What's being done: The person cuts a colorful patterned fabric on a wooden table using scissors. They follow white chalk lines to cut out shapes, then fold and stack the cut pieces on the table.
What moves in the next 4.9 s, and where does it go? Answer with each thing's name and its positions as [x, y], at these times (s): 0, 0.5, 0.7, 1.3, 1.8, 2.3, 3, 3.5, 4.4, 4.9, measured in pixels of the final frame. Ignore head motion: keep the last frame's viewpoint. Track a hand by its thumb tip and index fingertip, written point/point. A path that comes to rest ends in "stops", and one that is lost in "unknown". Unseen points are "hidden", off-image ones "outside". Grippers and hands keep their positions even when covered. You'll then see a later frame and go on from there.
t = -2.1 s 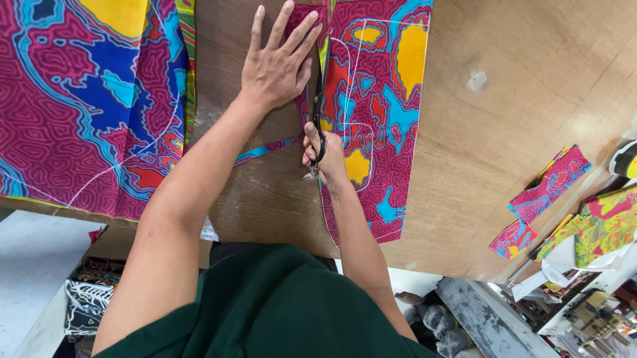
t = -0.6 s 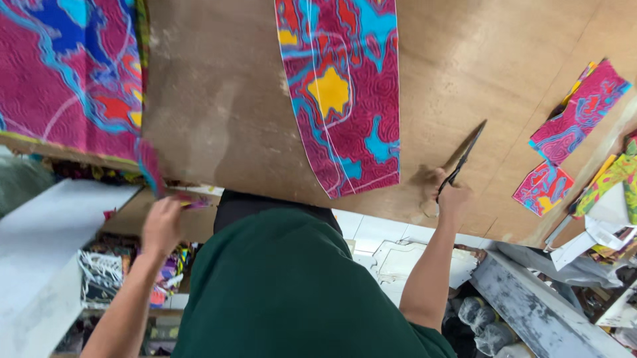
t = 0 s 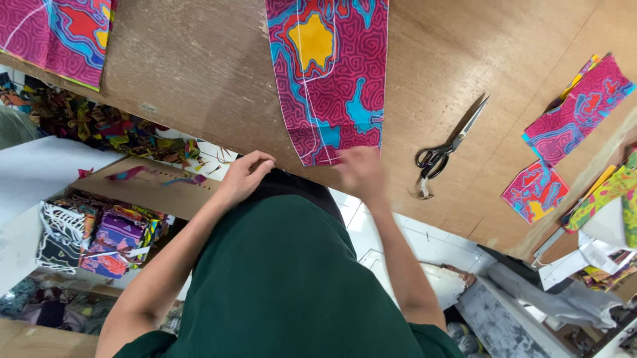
chalk-marked magenta patterned fabric panel: [330, 45] [350, 36] outside [454, 77] outside [301, 42] [292, 81] [300, 79] [331, 32] [300, 74]
left hand: [271, 163]/[272, 161] [291, 129]/[300, 99] [321, 62]/[342, 30] outside outside [216, 20]/[229, 14] outside outside outside outside
right hand: [337, 166]/[341, 155] [338, 152]/[338, 147] [395, 135]/[396, 132] outside [517, 143]/[521, 142] [377, 152]/[379, 147] [402, 117]/[407, 113] [412, 121]/[417, 120] [469, 183]/[471, 177] [428, 133]/[432, 132]

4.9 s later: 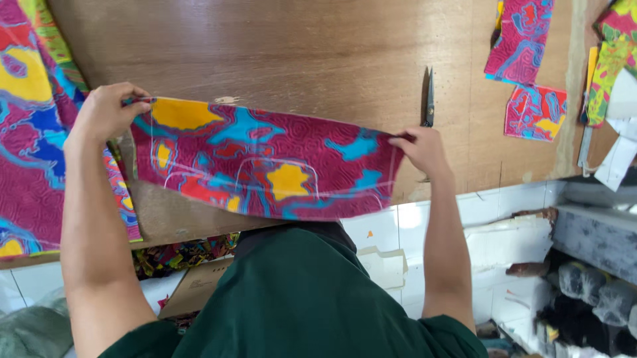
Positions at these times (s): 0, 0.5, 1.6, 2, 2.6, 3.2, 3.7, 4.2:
black tailor's scissors: [428, 111] [428, 111] [420, 115] [408, 152] [390, 206] [341, 200] [336, 198] [333, 218]
chalk-marked magenta patterned fabric panel: [267, 161] [247, 75] [257, 82] [265, 93] [271, 106] [260, 113] [246, 97] [250, 83]
left hand: [147, 105]/[146, 96] [211, 14]/outside [351, 140]/[354, 113] [353, 176]/[348, 156] [370, 205]/[378, 203] [315, 184]/[322, 189] [317, 181]/[324, 188] [316, 176]/[323, 183]
right hand: [393, 140]/[396, 136] [398, 117]/[404, 106] [409, 124]/[428, 134] [415, 154]/[419, 164] [414, 207]/[421, 215] [376, 202]/[387, 209] [376, 199]/[386, 206] [377, 196]/[388, 205]

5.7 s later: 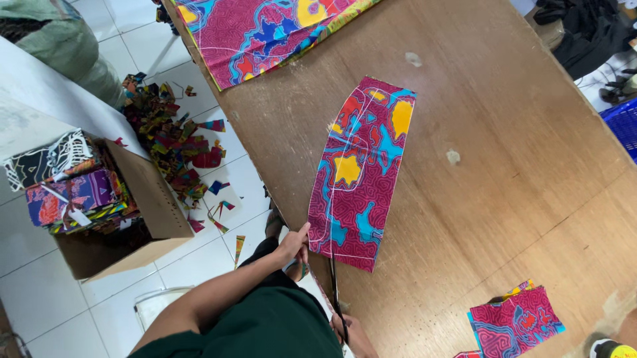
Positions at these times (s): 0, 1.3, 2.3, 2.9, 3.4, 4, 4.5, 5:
black tailor's scissors: [334, 293] [335, 294] [340, 294] [339, 284] [341, 273] [340, 264] [341, 250] [344, 234]
chalk-marked magenta patterned fabric panel: [363, 159] [366, 161] [370, 159] [357, 163] [356, 176] [357, 171] [360, 166] [363, 162]
left hand: [308, 224]/[310, 251] [307, 226]/[311, 249] [325, 245]/[320, 256] [326, 240]/[323, 250] [329, 241]/[325, 251] [328, 240]/[325, 250] [329, 243]/[326, 252] [331, 245]/[327, 255]
right hand: [332, 313]/[329, 327] [333, 317]/[331, 330] [338, 319]/[334, 333] [340, 305]/[337, 316] [340, 292]/[339, 303] [339, 284]/[338, 296] [336, 264]/[337, 278] [340, 250]/[340, 265]

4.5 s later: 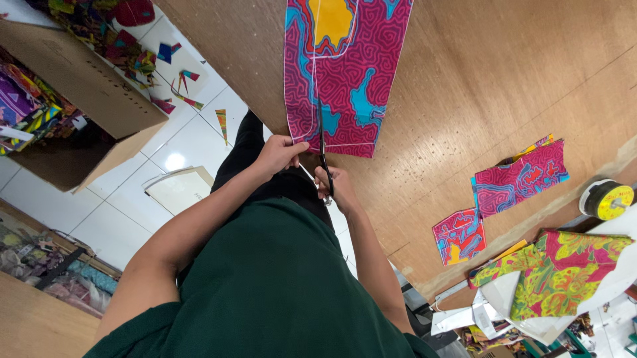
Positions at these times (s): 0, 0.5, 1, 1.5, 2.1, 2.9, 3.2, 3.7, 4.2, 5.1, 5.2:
black tailor's scissors: [322, 151] [325, 131] [327, 108] [332, 73] [336, 44] [334, 56] [334, 53] [336, 31] [343, 17] outside outside
chalk-marked magenta patterned fabric panel: [346, 24] [351, 14] [364, 6] [370, 5] [372, 1] [369, 9] [371, 11] [368, 12] [376, 15] [381, 7] [382, 7]
left hand: [306, 144]/[304, 155] [310, 147]/[306, 158] [312, 149]/[308, 159] [312, 151]/[306, 161] [310, 150]/[297, 161] [298, 153]/[323, 134] [295, 149]/[325, 138] [295, 143]/[329, 137] [296, 146]/[332, 138] [300, 142]/[335, 133] [301, 142]/[336, 133]
right hand: [317, 170]/[319, 184] [319, 153]/[323, 169] [320, 129]/[319, 150] [325, 97]/[319, 120] [326, 64]/[324, 93] [331, 68]/[320, 99] [328, 73]/[320, 101] [329, 52]/[320, 80] [334, 32]/[324, 63] outside/[336, 2] outside

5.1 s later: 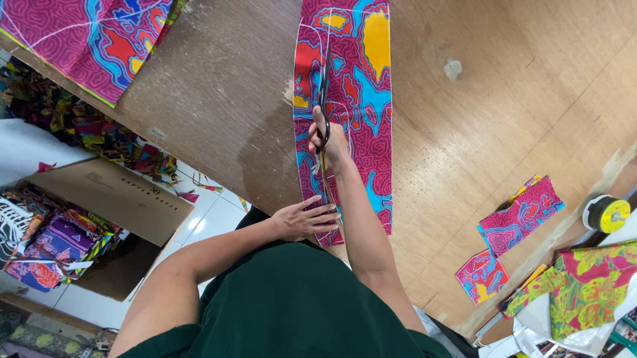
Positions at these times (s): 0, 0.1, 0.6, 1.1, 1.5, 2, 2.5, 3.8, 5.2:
black tailor's scissors: [323, 97] [323, 95] [329, 73] [336, 47] [367, 109] [404, 182] [389, 235] [354, 235] [330, 242]
chalk-marked magenta patterned fabric panel: [346, 119] [347, 119] [354, 114] [359, 118] [351, 118] [356, 105] [374, 110] [402, 140] [393, 118]
left hand: [310, 238]/[337, 225] [310, 237]/[337, 225] [310, 236]/[337, 226] [314, 236]/[339, 229] [311, 233]/[336, 226] [300, 217]/[328, 203] [371, 205]/[393, 195] [389, 207]/[406, 202] [378, 163]/[395, 158]
right hand: [316, 113]/[312, 136] [316, 110]/[313, 132] [322, 84]/[318, 109] [335, 62]/[325, 89] [344, 129]/[352, 143] [382, 199]/[401, 208] [373, 239]/[366, 252] [346, 240]/[332, 248] [320, 251]/[306, 254]

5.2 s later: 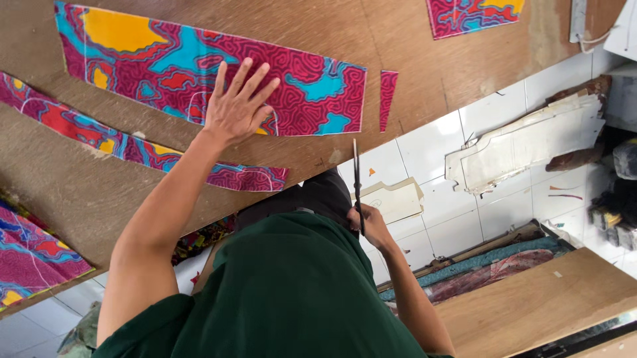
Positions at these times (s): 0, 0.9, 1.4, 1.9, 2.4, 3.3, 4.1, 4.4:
black tailor's scissors: [357, 187] [280, 164] [285, 163] [292, 163] [299, 156] [290, 129] [254, 119] [284, 120]
chalk-marked magenta patterned fabric panel: [209, 78] [201, 75] [204, 75] [199, 87] [196, 104] [195, 97] [197, 95] [191, 112]
left hand: [272, 107]/[278, 77] [267, 104]/[273, 75] [266, 148]/[267, 119] [257, 167]/[256, 143] [252, 179]/[251, 157] [253, 178]/[256, 156] [254, 178]/[258, 156] [246, 162]/[249, 138]
right hand: [348, 210]/[350, 217] [273, 184]/[276, 198] [281, 184]/[287, 199] [293, 185]/[304, 198] [311, 181]/[328, 187] [306, 151]/[327, 150] [274, 140]/[295, 136] [304, 147]/[318, 147]

